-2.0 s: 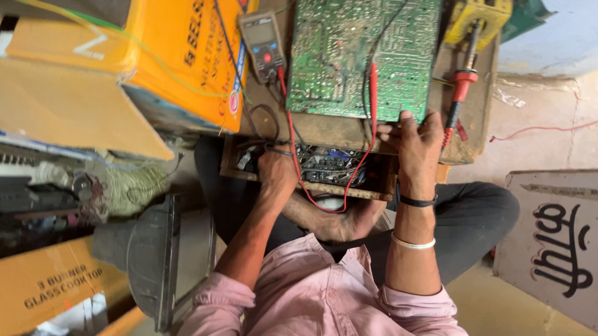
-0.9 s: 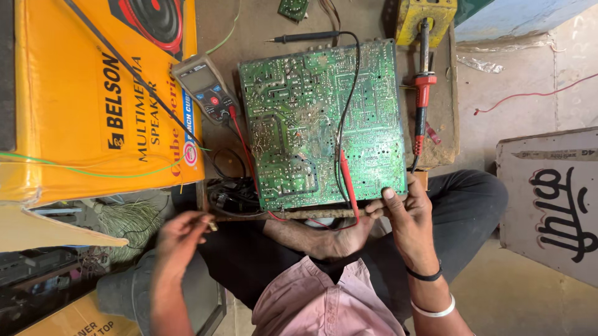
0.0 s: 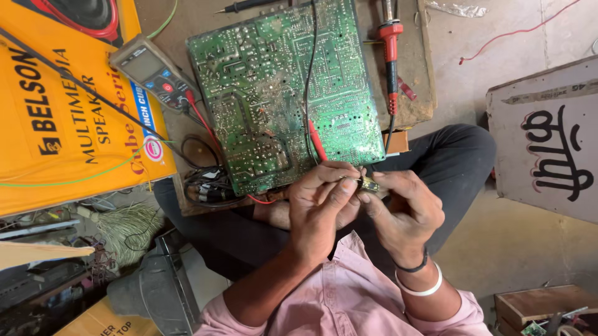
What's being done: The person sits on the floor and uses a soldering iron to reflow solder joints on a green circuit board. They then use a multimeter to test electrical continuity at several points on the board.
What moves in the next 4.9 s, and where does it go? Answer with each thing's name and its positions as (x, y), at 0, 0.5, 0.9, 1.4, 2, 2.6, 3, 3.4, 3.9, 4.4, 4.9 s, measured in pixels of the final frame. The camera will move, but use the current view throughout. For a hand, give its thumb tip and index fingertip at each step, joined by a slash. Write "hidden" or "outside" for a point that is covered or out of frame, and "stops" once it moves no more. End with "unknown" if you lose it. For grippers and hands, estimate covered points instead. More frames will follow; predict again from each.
small black cylindrical capacitor: (370, 185) (370, 173) (391, 96) (356, 2) outside (292, 19) (286, 22) (284, 24) (280, 29) stops
red-handled soldering iron: (390, 34) (390, 34) (390, 34) (390, 34) (410, 19) (461, 74) (389, 111) (380, 97) (375, 103) (374, 106) (369, 104)
left hand: (350, 186)/(353, 180) (344, 184)/(339, 184) (245, 22)/(244, 9) (346, 17)/outside (313, 13)/outside (293, 37)/(288, 20) (285, 37)/(284, 15) (288, 44)/(285, 17) (282, 48)/(285, 27) stops
right hand: (360, 193)/(379, 176) (367, 178)/(380, 163) (389, 103)/(398, 83) (361, 5)/outside (424, 73)/(410, 50) (446, 102)/(459, 90) (400, 119)/(407, 113) (396, 103)/(396, 100) (388, 112)/(389, 107) (383, 116)/(388, 109) (374, 119)/(377, 107)

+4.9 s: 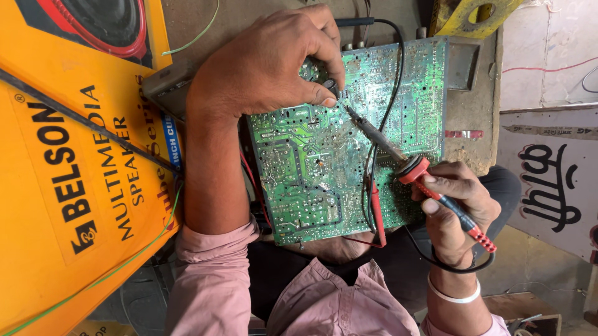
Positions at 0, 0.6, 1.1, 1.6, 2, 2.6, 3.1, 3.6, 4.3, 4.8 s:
right hand: (427, 201)/(427, 183) (406, 204)/(412, 185) (436, 195)/(432, 177) (435, 189)/(433, 175) (439, 191)/(434, 176) (423, 191)/(425, 175) (428, 190)/(427, 175) (424, 188)/(424, 174) stops

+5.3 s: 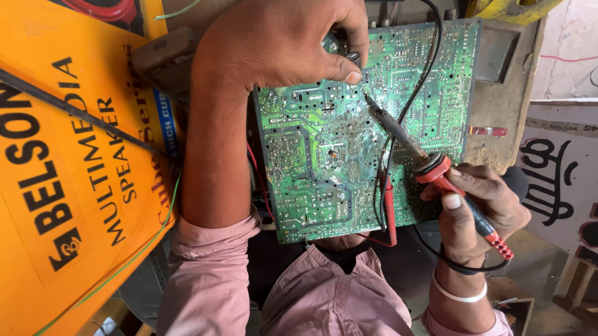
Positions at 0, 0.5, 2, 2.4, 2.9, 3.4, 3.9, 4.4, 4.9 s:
small black cylindrical capacitor: (353, 59) (344, 61) (346, 60) (344, 60) (343, 62) (343, 61) (343, 62) (343, 68) (342, 74)
right hand: (449, 195)/(449, 177) (430, 190)/(438, 174) (443, 188)/(445, 173) (442, 190)/(446, 169) (462, 191)/(462, 170) (460, 188)/(459, 171) (459, 188)/(458, 169) (461, 194)/(464, 168) (462, 192)/(460, 169)

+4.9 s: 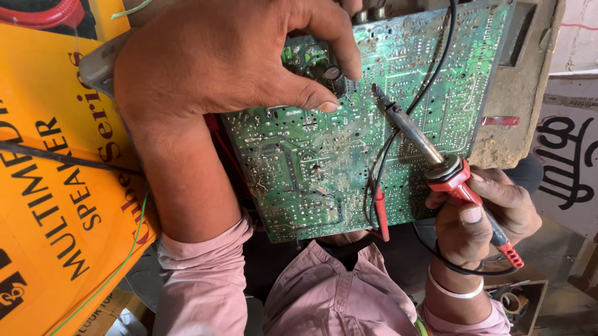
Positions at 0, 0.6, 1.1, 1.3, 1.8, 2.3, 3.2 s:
small black cylindrical capacitor: (335, 80) (335, 79) (333, 94) (328, 98) (335, 74) (339, 76) (333, 82)
red-handled soldering iron: (449, 176) (450, 175) (429, 187) (423, 186) (436, 186) (437, 184) (442, 185)
left hand: (331, 122)/(351, 69) (332, 118)/(347, 73) (333, 86)/(316, 53) (331, 91)/(317, 64) (340, 97)/(340, 53) (325, 91)/(341, 46) (331, 81)/(343, 67)
right hand: (477, 208)/(476, 179) (475, 210)/(477, 179) (451, 219)/(453, 189) (445, 218)/(450, 185) (460, 217)/(461, 189) (462, 216)/(461, 190) (471, 220)/(470, 188)

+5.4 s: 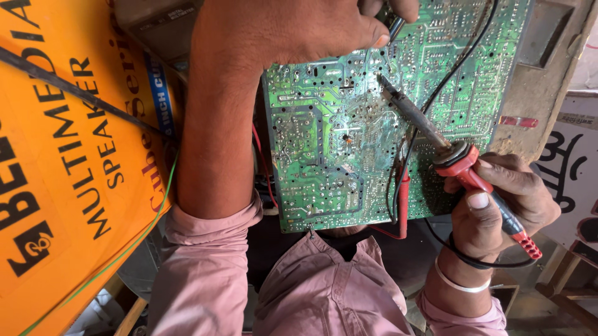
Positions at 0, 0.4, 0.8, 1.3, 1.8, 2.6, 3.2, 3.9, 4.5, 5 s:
small black cylindrical capacitor: hidden (389, 33) (384, 39) (386, 41) (386, 40) (395, 50) (394, 52) (400, 54) hidden hidden
red-handled soldering iron: (457, 161) (458, 159) (459, 160) (443, 157) (444, 153) (440, 160) (446, 155) (448, 155) (442, 153) (449, 153)
right hand: (477, 196)/(481, 171) (476, 198)/(482, 168) (478, 199)/(483, 169) (457, 193)/(470, 164) (463, 187)/(472, 156) (453, 191)/(467, 163) (467, 187)/(475, 160) (469, 188)/(474, 163) (465, 184)/(467, 162) (474, 185)/(473, 164)

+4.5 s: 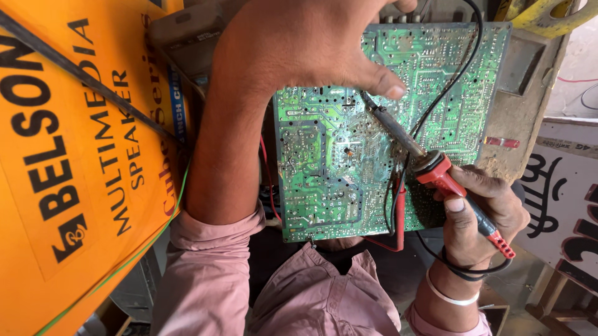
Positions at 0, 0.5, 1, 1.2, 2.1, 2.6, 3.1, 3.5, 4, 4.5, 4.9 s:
small black cylindrical capacitor: hidden hidden hidden hidden (392, 59) (387, 60) (384, 61) (381, 61) (380, 63) (371, 76) (369, 74)
right hand: (455, 198)/(455, 178) (463, 199)/(461, 180) (461, 201)/(462, 179) (464, 196)/(463, 176) (458, 203)/(461, 176) (443, 202)/(456, 177) (442, 199)/(454, 176) (450, 200)/(454, 176) (456, 201)/(456, 179) (457, 201)/(456, 178) (439, 203)/(453, 176)

